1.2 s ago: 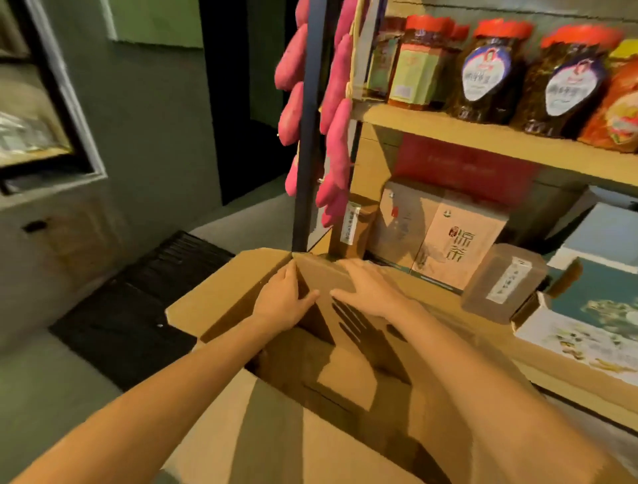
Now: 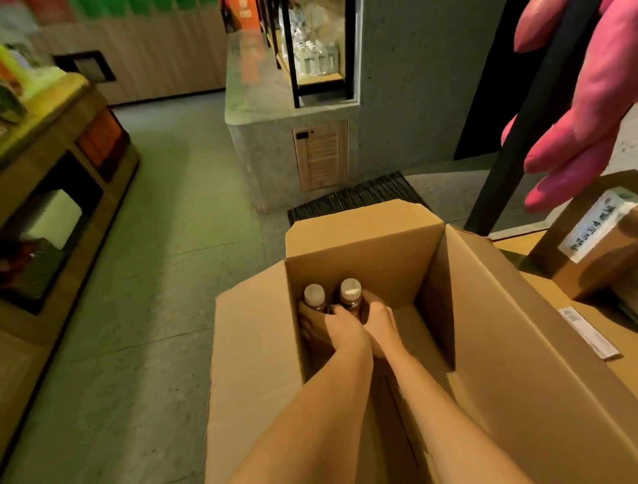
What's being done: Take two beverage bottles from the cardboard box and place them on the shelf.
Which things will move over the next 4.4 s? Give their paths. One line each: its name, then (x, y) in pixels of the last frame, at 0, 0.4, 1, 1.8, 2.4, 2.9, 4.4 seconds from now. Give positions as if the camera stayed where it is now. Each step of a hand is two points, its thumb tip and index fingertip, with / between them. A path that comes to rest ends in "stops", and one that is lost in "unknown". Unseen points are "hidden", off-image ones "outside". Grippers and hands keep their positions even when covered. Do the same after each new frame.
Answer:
brown Nescafe coffee bottle: hidden hidden (344, 249) (1, 84) outside (70, 5) outside
brown Nescafe coffee bottle: (350, 307) (375, 300) (415, 246) (81, 78) (47, 43) (110, 3) outside
right hand: (342, 316)/(357, 287) (360, 304)/(371, 285) (401, 223)/(417, 215) (27, 26)/(85, 55) (13, 10)/(40, 26) outside outside

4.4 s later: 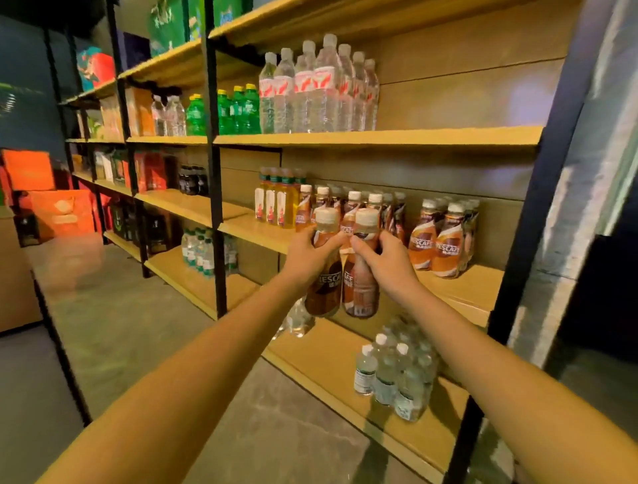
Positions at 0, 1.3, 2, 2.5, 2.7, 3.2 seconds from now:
brown Nescafe coffee bottle: (324, 264) (405, 240) (417, 242) stops
brown Nescafe coffee bottle: (362, 265) (442, 249) stops
left hand: (346, 231)/(343, 230) (420, 219)/(423, 213) (419, 260)/(412, 248) stops
right hand: (350, 235)/(355, 242) (443, 229)/(449, 220) (425, 265)/(451, 259) (427, 265)/(449, 257) (427, 263)/(449, 255) (423, 262)/(454, 260)

